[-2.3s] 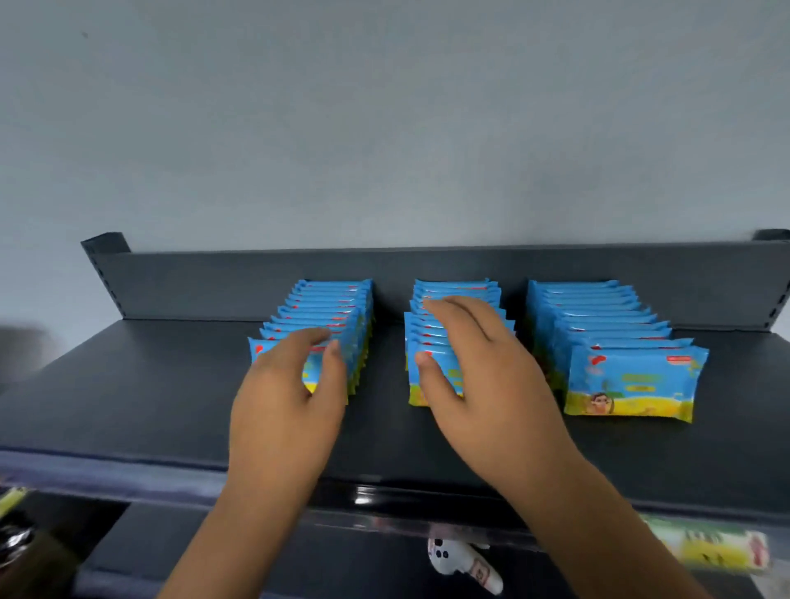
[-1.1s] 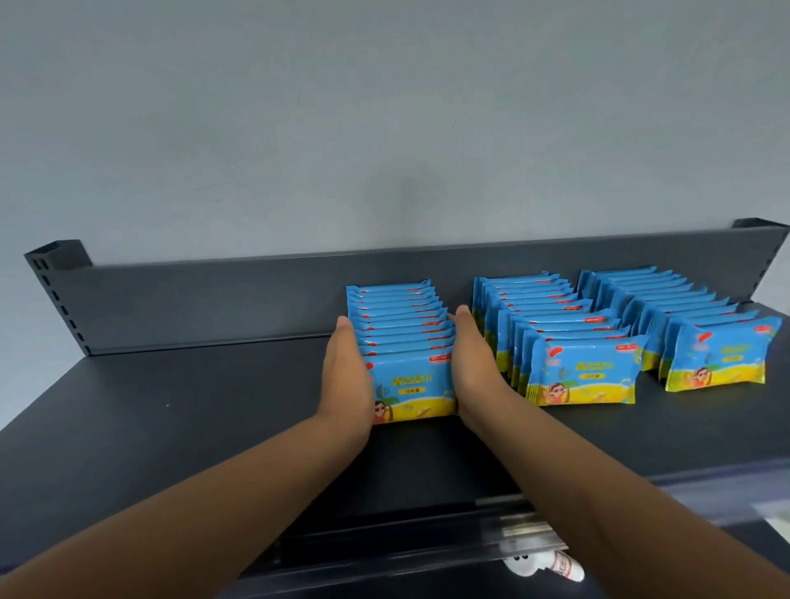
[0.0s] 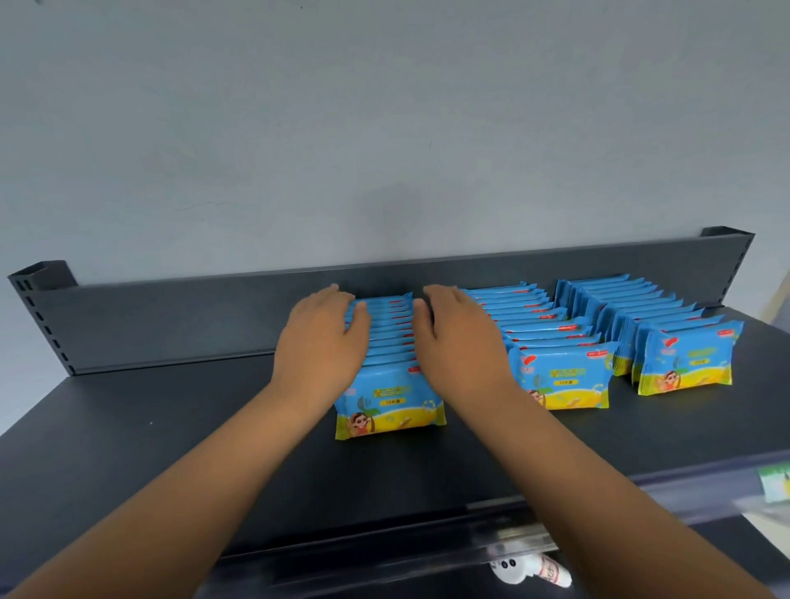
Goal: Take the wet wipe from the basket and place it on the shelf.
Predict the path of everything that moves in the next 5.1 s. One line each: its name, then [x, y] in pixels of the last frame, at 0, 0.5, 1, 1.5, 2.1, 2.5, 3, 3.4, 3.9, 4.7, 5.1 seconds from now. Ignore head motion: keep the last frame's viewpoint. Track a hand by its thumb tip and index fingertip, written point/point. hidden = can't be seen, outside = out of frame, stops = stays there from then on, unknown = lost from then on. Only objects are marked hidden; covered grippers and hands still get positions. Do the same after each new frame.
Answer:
left hand: [363, 304]/[362, 312] [498, 282]/[495, 280] [502, 311]/[502, 317] [496, 317]/[525, 323] [491, 318]/[526, 325] [481, 319]/[512, 322] [490, 309]/[513, 318] [490, 310]/[520, 316] [490, 297]/[527, 308] [469, 304]/[483, 293] [583, 296]/[534, 272]
right hand: [422, 298]/[426, 313] [567, 273]/[549, 275] [598, 308]/[574, 319] [586, 302]/[558, 314] [590, 302]/[561, 318] [589, 301]/[559, 318] [590, 299]/[557, 318] [587, 298]/[557, 313] [582, 287]/[552, 306] [595, 289]/[574, 288] [601, 269]/[583, 261]

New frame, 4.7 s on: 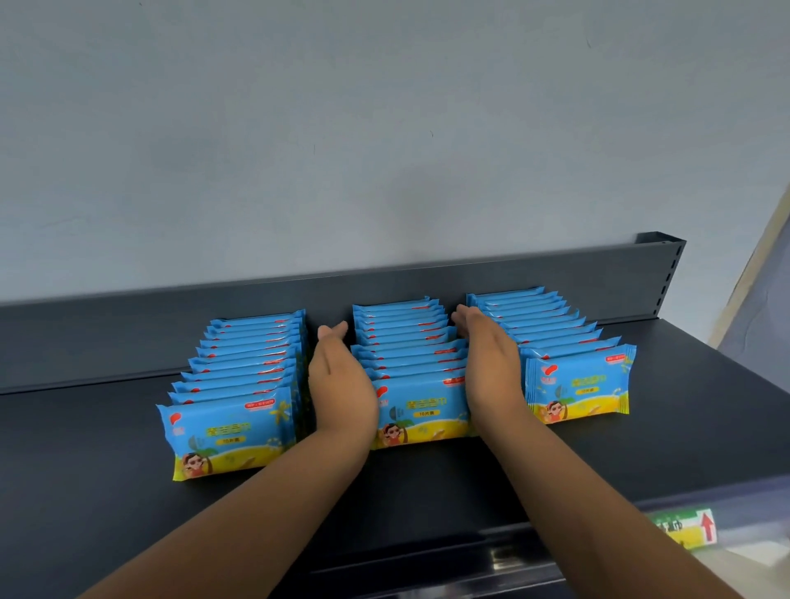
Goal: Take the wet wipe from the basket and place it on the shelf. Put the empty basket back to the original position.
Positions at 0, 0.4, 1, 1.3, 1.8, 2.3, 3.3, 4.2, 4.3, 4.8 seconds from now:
left hand: [325, 330]/[352, 316] [432, 324]/[403, 293] [565, 324]/[536, 294] [524, 323]/[485, 329] [509, 322]/[534, 325] [501, 314]/[534, 319] [451, 370]/[385, 339] unknown
right hand: [469, 311]/[449, 310] [454, 294]/[453, 281] [630, 285]/[607, 292] [613, 307]/[581, 328] [606, 303]/[564, 320] [612, 305]/[578, 321] [480, 365]/[456, 317] unknown

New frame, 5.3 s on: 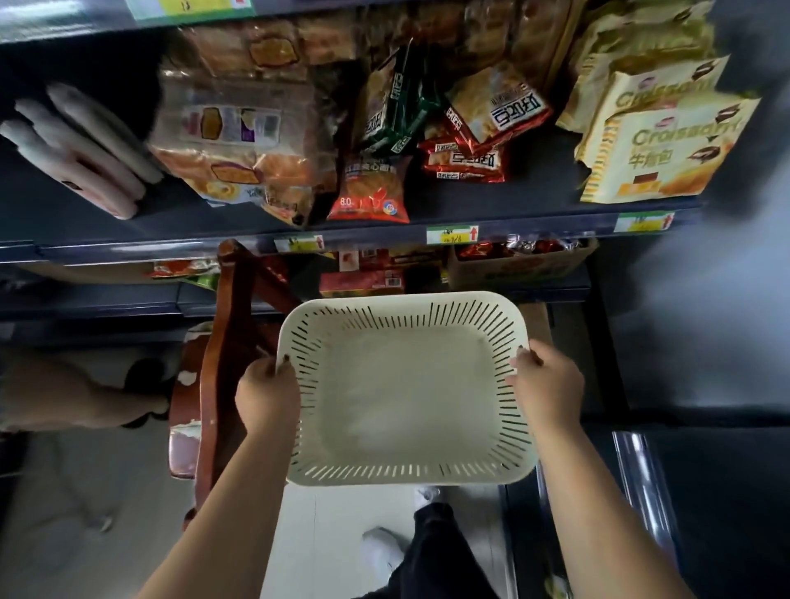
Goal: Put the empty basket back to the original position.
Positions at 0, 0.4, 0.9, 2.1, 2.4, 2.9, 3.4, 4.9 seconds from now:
white slotted plastic basket: [406, 389] [404, 393] [383, 596] hidden hidden hidden hidden outside
left hand: [284, 363]/[295, 367] [264, 354]/[275, 350] [216, 437]/[232, 436] unknown
right hand: [523, 353]/[519, 360] [557, 351]/[545, 357] outside unknown

